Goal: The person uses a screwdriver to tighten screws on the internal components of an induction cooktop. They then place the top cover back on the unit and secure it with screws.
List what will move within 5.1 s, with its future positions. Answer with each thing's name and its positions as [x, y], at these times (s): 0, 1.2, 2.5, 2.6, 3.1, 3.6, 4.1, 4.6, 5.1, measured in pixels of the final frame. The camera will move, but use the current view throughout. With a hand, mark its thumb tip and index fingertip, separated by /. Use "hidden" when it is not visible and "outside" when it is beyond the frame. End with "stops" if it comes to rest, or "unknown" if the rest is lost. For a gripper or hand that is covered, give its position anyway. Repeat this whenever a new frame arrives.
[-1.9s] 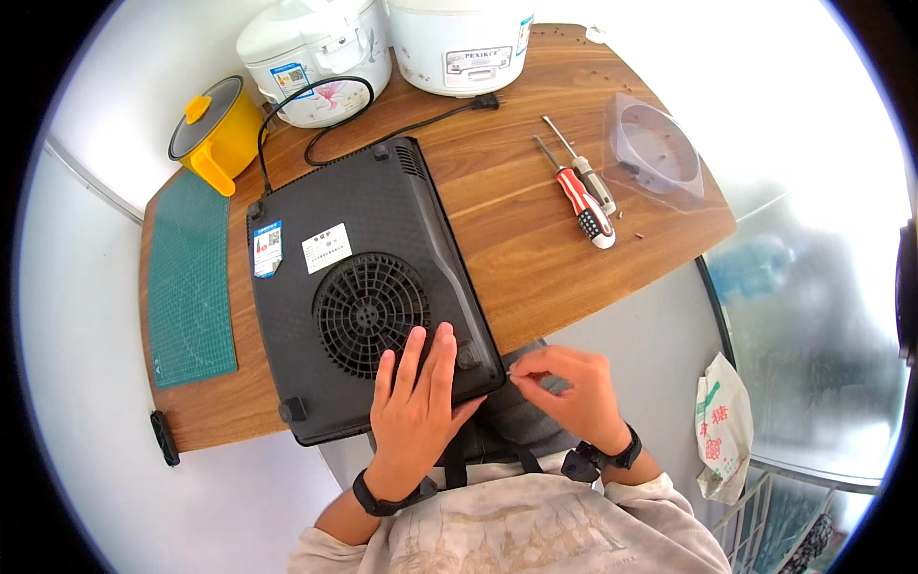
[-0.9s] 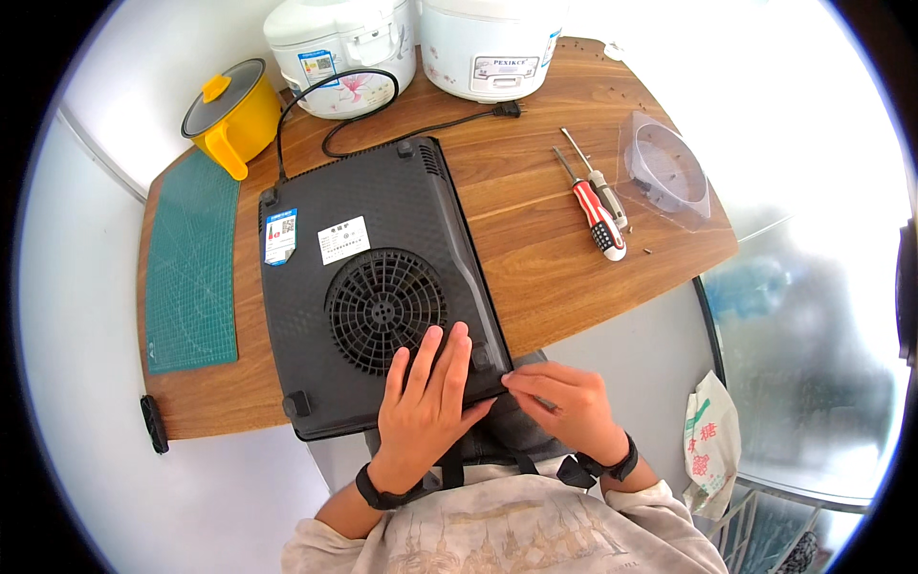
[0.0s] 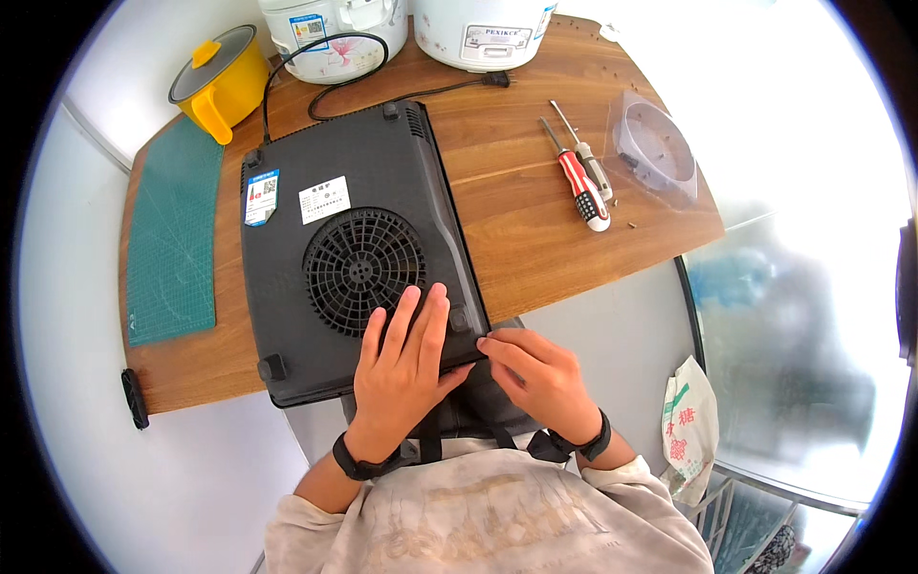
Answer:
stars-and-stripes screwdriver: [578, 181] [578, 181] [578, 181] [578, 181] [589, 189] [603, 323] [573, 320] [549, 302] [517, 334]
left hand: [465, 359]/[440, 300] [462, 349]/[443, 291] [466, 336]/[438, 302] [467, 338]/[439, 310] [469, 340]/[440, 325] stops
right hand: [493, 361]/[487, 344] [504, 348]/[497, 334] [597, 235]/[622, 213] [593, 227]/[623, 212] [607, 220]/[625, 214] [657, 329]/[679, 260] [602, 325]/[627, 265] [568, 307]/[587, 242] [532, 328]/[535, 305]

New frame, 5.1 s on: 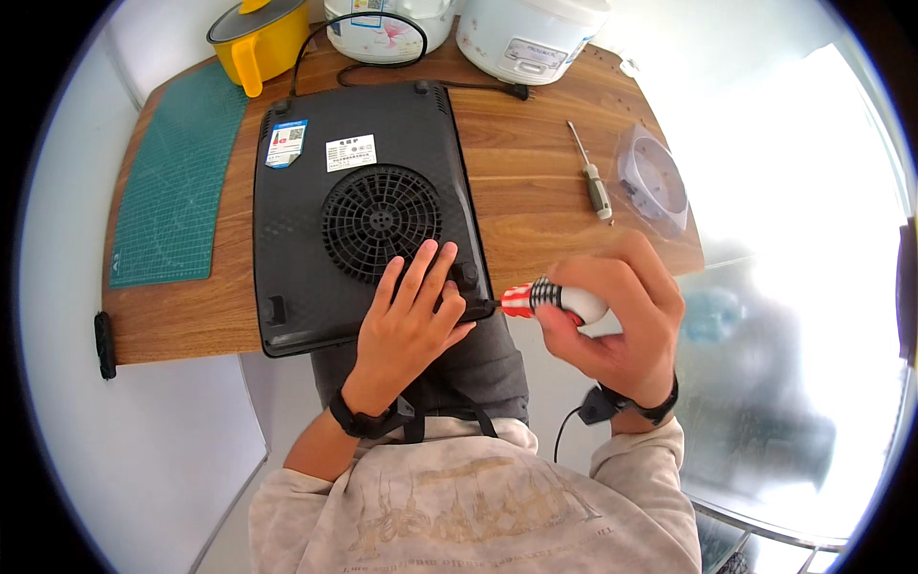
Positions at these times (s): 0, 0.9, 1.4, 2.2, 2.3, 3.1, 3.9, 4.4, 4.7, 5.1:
stars-and-stripes screwdriver: [542, 298] [537, 310] [534, 300] [538, 295] [538, 296] [531, 310] [534, 301] [534, 310] [536, 313] [534, 330]
left hand: [465, 321]/[441, 299] [465, 321]/[475, 283] [462, 321]/[475, 286] [461, 319]/[479, 281] [461, 320]/[479, 281] [466, 322]/[477, 288] [464, 322]/[483, 282] [464, 318]/[478, 281] [459, 316]/[474, 281] [455, 314]/[468, 283]
right hand: [553, 298]/[566, 270] [521, 334]/[534, 274] [520, 314]/[542, 266] [531, 307]/[544, 255] [528, 310]/[541, 257] [535, 326]/[522, 283] [519, 319]/[544, 244] [521, 317]/[532, 266] [505, 331]/[520, 277] [503, 347]/[511, 299]

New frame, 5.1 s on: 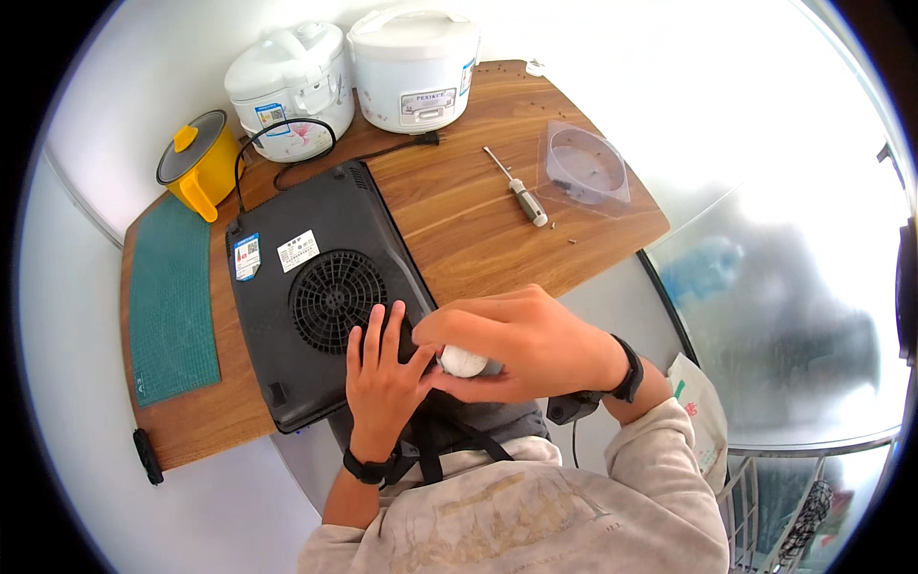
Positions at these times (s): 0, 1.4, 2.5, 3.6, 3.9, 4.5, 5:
stars-and-stripes screwdriver: [460, 359] [588, 241] [563, 210] [546, 231] [541, 237] [500, 312] [481, 271]
right hand: [445, 379]/[430, 340] [579, 236]/[574, 230] [556, 206]/[547, 200] [517, 164]/[520, 162] [520, 236]/[516, 231] [483, 320]/[456, 288] [475, 278]/[444, 256]

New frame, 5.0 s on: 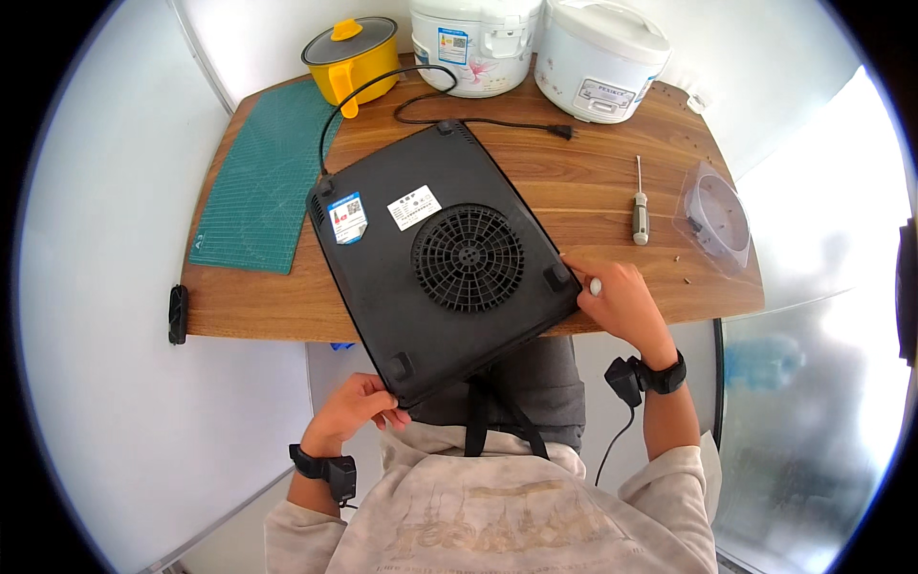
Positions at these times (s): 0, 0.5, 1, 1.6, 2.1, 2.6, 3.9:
black induction cooktop: [440, 258] [444, 249] [451, 228] [449, 230] [448, 230] [447, 228] [439, 246]
stars-and-stripes screwdriver: [597, 288] [612, 262] [575, 346] [532, 377] [523, 379] [520, 383] [564, 400]
left hand: [389, 398]/[402, 403] [434, 390]/[444, 396] [473, 362]/[486, 370] [486, 366]/[504, 376] [487, 366]/[505, 377] [489, 364]/[506, 377] [510, 256]/[505, 233]
right hand: [588, 294]/[566, 258] [600, 258]/[590, 227] [555, 346]/[549, 327] [509, 385]/[506, 377] [499, 371]/[499, 367] [494, 374]/[497, 371] [555, 410]/[553, 384]

